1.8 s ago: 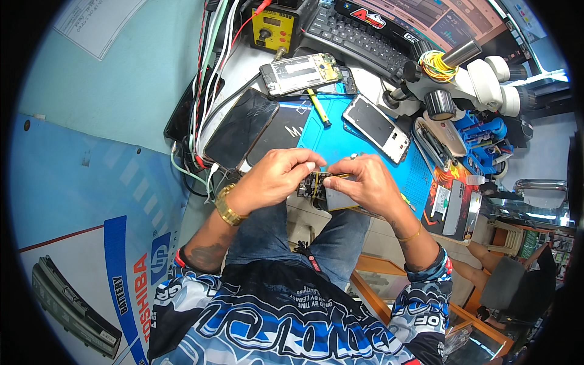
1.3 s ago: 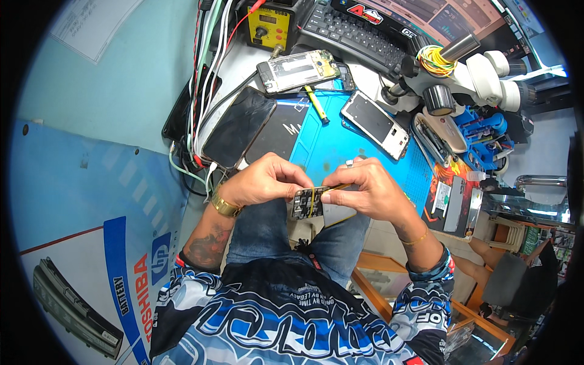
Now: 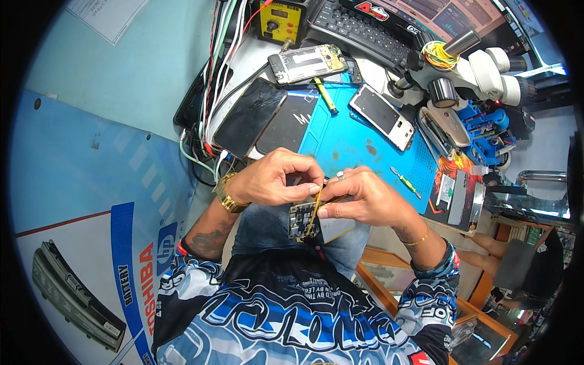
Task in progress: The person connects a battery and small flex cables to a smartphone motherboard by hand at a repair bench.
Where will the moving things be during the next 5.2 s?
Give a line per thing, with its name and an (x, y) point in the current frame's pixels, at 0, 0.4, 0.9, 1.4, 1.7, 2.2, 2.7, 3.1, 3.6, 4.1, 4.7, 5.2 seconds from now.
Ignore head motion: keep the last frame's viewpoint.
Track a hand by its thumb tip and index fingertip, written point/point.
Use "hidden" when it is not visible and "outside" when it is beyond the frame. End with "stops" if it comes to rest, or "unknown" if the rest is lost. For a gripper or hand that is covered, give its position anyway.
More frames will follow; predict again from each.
black circuit board with silver battery attached: (325, 224) (326, 222) (333, 215) (340, 177) (325, 154) (320, 156) (307, 155) (298, 156) (310, 153) stops
white charging cable: hidden hidden hidden hidden hidden hidden (237, 225) (244, 216) (257, 211) (277, 187) (244, 223) (261, 224)
left hand: (316, 189)/(313, 188) (313, 189)/(310, 187) (305, 191)/(316, 192) (270, 187)/(278, 183) (251, 182)/(249, 176) (263, 172)/(260, 173) (241, 226)/(246, 230) (239, 197)/(266, 190) (253, 196)/(280, 191) (249, 162)/(250, 163) (214, 219)/(222, 219) (257, 221)/(256, 207)
right hand: (321, 217)/(319, 204) (321, 216)/(317, 201) (326, 203)/(325, 193) (330, 162)/(331, 156) (316, 141)/(318, 136) (309, 142)/(309, 133) (305, 141)/(304, 130) (302, 160)/(294, 144) (263, 224)/(257, 217) (275, 210)/(270, 202) (249, 234)/(247, 221) (271, 225)/(273, 220)

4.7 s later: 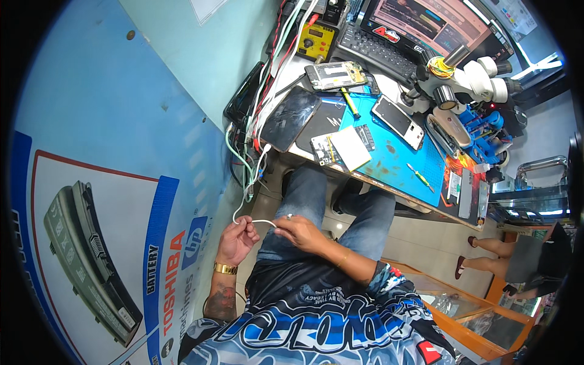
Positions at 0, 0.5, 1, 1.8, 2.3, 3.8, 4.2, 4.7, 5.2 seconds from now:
black circuit board with silver battery attached: (343, 147) (343, 147) (343, 147) (342, 147) (342, 147) (340, 148) (339, 148) (342, 146) (329, 145)
white charging cable: (270, 224) (293, 218) (299, 162) (304, 151) (306, 150) hidden hidden hidden hidden
left hand: (241, 219)/(249, 220) (290, 215)/(289, 202) (297, 166)/(296, 158) (299, 155)/(296, 152) (299, 155)/(298, 150) (318, 172)/(315, 142) (318, 171)/(313, 141) (316, 172)/(313, 141) (316, 171)/(302, 145)
right hand: (276, 234)/(273, 222) (302, 219)/(304, 214) (355, 160)/(359, 149) (372, 155)/(372, 134) (375, 160)/(374, 132) (368, 150)/(367, 120) (368, 150)/(367, 121) (367, 148)/(367, 119) (357, 138)/(355, 107)

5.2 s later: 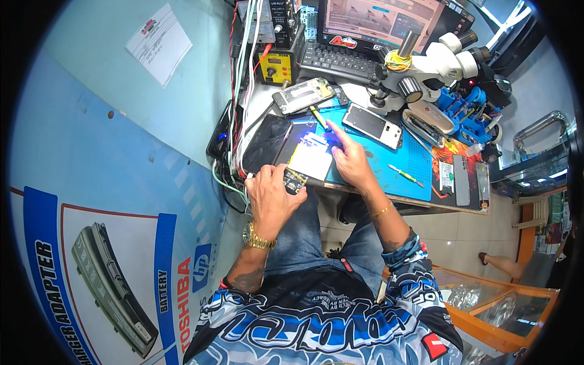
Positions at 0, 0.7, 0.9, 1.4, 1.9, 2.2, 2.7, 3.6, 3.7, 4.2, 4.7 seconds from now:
right hand: (336, 150)/(329, 121) (323, 180)/(319, 164) (314, 190)/(308, 178) (315, 190)/(309, 178) (316, 193)/(310, 176) stops

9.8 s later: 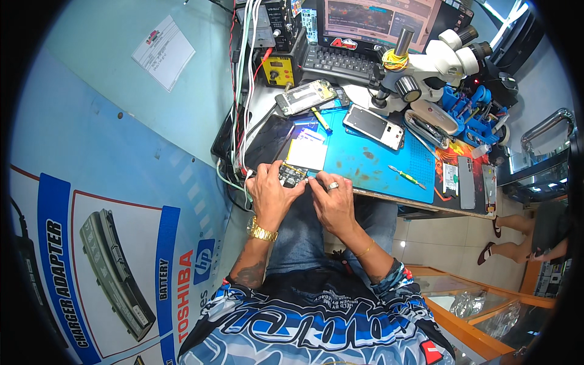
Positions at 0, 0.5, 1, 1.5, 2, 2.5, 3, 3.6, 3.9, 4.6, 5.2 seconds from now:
left hand: (303, 183)/(278, 161) (304, 184)/(279, 162) (304, 185)/(282, 165) (299, 185)/(274, 162) (293, 184)/(269, 160) (286, 187)/(265, 166) (271, 187)/(256, 170) (267, 183)/(257, 165) (274, 184)/(262, 166) (278, 183)/(275, 173) (286, 168)/(285, 160)

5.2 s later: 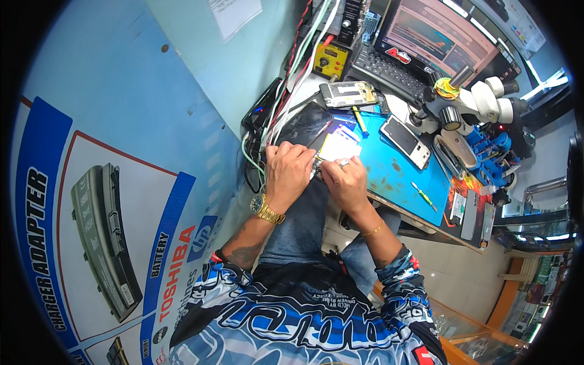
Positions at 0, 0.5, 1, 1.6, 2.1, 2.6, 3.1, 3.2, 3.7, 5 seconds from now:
green and yellow metal-tipped pry tool: (424, 196) (424, 196) (424, 196) (424, 196) (424, 196) (412, 186) (332, 165) stops
left hand: (313, 159)/(313, 151) (314, 172)/(318, 169) (310, 164)/(309, 161) (307, 164)/(304, 162) (303, 166)/(309, 158) (307, 164)/(307, 159) stops
right hand: (322, 169)/(326, 169) (320, 177)/(321, 170) (326, 164)/(325, 146) (322, 165)/(320, 149) (417, 183)/(418, 177) (416, 193)/(420, 190) (337, 180)/(336, 173) (332, 182)/(333, 177) (331, 178)/(331, 176) (329, 178)/(328, 174)

